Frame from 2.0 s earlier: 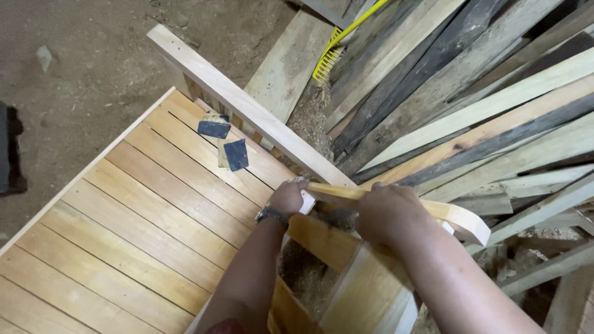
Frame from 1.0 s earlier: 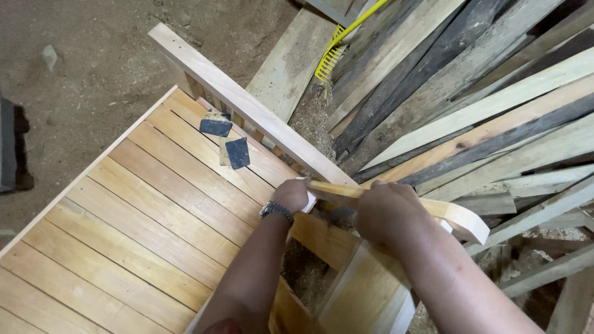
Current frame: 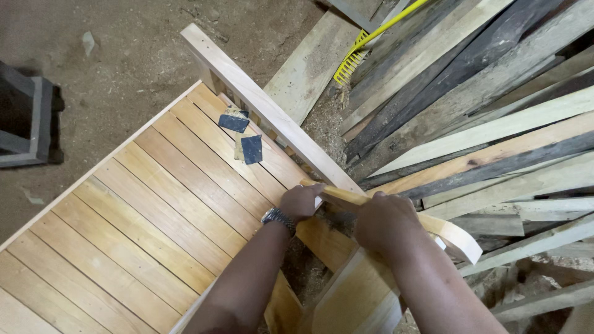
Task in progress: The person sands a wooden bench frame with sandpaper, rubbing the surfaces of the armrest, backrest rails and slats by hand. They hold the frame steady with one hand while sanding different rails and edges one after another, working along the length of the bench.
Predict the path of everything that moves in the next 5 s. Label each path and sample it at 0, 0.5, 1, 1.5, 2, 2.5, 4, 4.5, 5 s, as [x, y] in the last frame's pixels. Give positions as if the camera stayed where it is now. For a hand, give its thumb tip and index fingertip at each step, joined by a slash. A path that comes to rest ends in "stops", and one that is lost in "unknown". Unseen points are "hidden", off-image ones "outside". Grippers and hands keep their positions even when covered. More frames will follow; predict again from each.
folded sandpaper with white printed backing: [316, 199] [313, 197] [318, 195] [318, 197] [316, 199] [312, 189] [317, 191] [310, 188] [312, 189]
left hand: [308, 201]/[320, 186] [314, 199]/[326, 183] [320, 199]/[326, 187] [318, 195]/[325, 188] [313, 196]/[324, 187] [314, 197]/[327, 188] [317, 197]/[330, 188] [321, 194]/[332, 189] [324, 195]/[333, 190]

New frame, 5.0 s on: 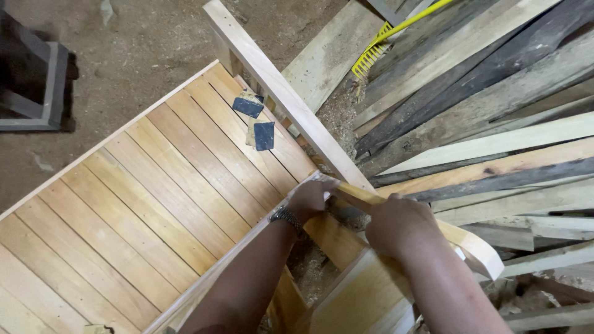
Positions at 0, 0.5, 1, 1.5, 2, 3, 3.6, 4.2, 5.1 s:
folded sandpaper with white printed backing: [319, 182] [323, 193] [315, 179] [309, 182] [311, 181] [327, 182] [326, 183] [316, 182] [309, 201]
left hand: [331, 189]/[340, 185] [326, 203]/[335, 182] [326, 193]/[339, 185] [331, 192]/[340, 186] [328, 191]/[341, 185] [327, 193]/[341, 187] [329, 192]/[343, 185] [328, 184]/[342, 176] [322, 219]/[332, 200]
right hand: [385, 226]/[386, 231] [382, 225]/[383, 227] [383, 224]/[383, 226] [382, 222]/[382, 223] [381, 222]/[383, 227] [383, 224]/[382, 224] [383, 231]/[387, 219] [391, 236]/[395, 221] [398, 223]/[393, 202]

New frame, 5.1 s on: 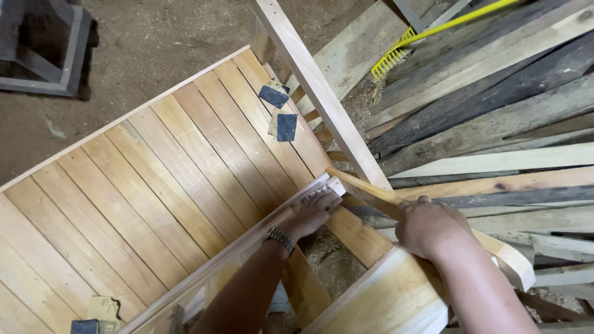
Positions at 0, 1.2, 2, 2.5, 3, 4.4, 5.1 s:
folded sandpaper with white printed backing: [316, 197] [319, 188] [324, 189] [321, 187] [320, 188] [311, 190] [348, 206]
left hand: [326, 216]/[338, 198] [336, 192]/[334, 179] [337, 196]/[335, 184] [337, 200]/[333, 189] [345, 193]/[338, 179] [335, 196]/[332, 185] [352, 214]/[366, 204]
right hand: [408, 227]/[403, 206] [419, 218]/[422, 208] [415, 217]/[422, 216] [415, 217]/[422, 214] [413, 215]/[419, 212] stops

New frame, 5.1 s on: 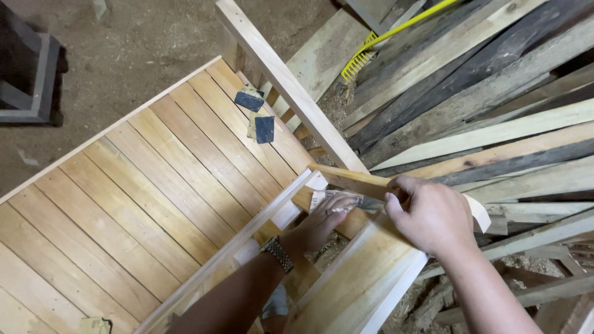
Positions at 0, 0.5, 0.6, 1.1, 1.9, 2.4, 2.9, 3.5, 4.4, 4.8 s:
folded sandpaper with white printed backing: [332, 200] [328, 197] [325, 195] [343, 196] [342, 200] [338, 202] [336, 207] [339, 214] [338, 195] [335, 192]
left hand: [338, 208]/[350, 197] [341, 211]/[351, 193] [337, 209]/[339, 193] [359, 213]/[367, 193] [347, 225]/[353, 201] [337, 224]/[347, 213] [339, 225]/[348, 215] [342, 235]/[339, 240] [347, 204]/[347, 188] [346, 200]/[347, 181]
right hand: [390, 198]/[394, 195] [388, 197]/[395, 191] [387, 194]/[391, 185] [384, 191]/[388, 184] [378, 184]/[384, 180] stops

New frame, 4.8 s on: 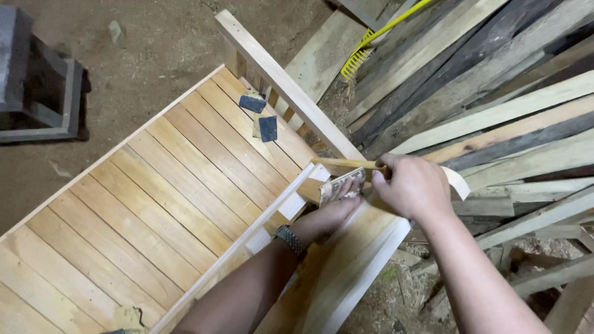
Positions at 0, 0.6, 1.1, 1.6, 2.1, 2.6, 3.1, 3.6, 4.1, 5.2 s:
folded sandpaper with white printed backing: [342, 186] [329, 184] [327, 192] [318, 189] [318, 190] [326, 187] [350, 182] [341, 190] [322, 187] [340, 190]
left hand: [352, 192]/[353, 174] [342, 190]/[345, 177] [343, 196]/[344, 179] [338, 183]/[348, 184] [341, 182]/[352, 183] [350, 188]/[355, 195] [367, 186]/[365, 171] [352, 200]/[359, 182] [338, 191]/[343, 178] [346, 195]/[357, 192]
right hand: [376, 175]/[380, 167] [379, 176]/[384, 171] [379, 176]/[384, 171] [379, 175]/[384, 170] [375, 175]/[381, 168] [375, 174]/[381, 169] [376, 176]/[381, 167] [381, 177]/[386, 170] [384, 179]/[390, 171] [380, 177]/[388, 178]

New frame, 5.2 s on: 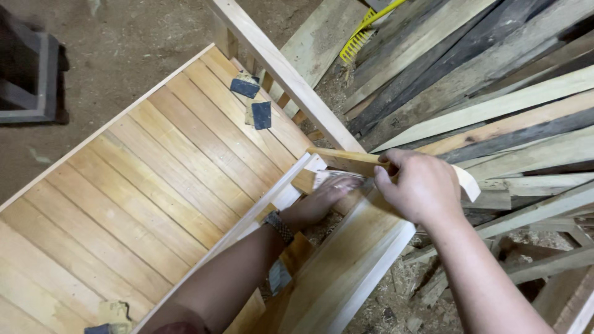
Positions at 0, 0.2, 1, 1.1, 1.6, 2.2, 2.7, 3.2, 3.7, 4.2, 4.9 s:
folded sandpaper with white printed backing: [336, 180] [316, 174] [343, 180] [342, 177] [341, 185] [347, 195] [307, 236] [316, 218] [307, 212] [318, 219] [300, 238]
left hand: [342, 185]/[353, 182] [335, 179]/[344, 173] [357, 196]/[361, 176] [355, 191]/[357, 171] [341, 195]/[358, 189] [340, 215]/[358, 201] [307, 253]/[319, 223] [315, 227]/[326, 210] [311, 234]/[323, 213] [315, 246]/[327, 226] [306, 263]/[316, 246]
right hand: [379, 169]/[387, 170] [377, 171]/[386, 168] [376, 153]/[383, 153] [377, 152]/[386, 153] [381, 155]/[386, 154] [388, 152]/[391, 150] [386, 147]/[394, 147] [391, 150]/[398, 147] [393, 148]/[401, 147] stops

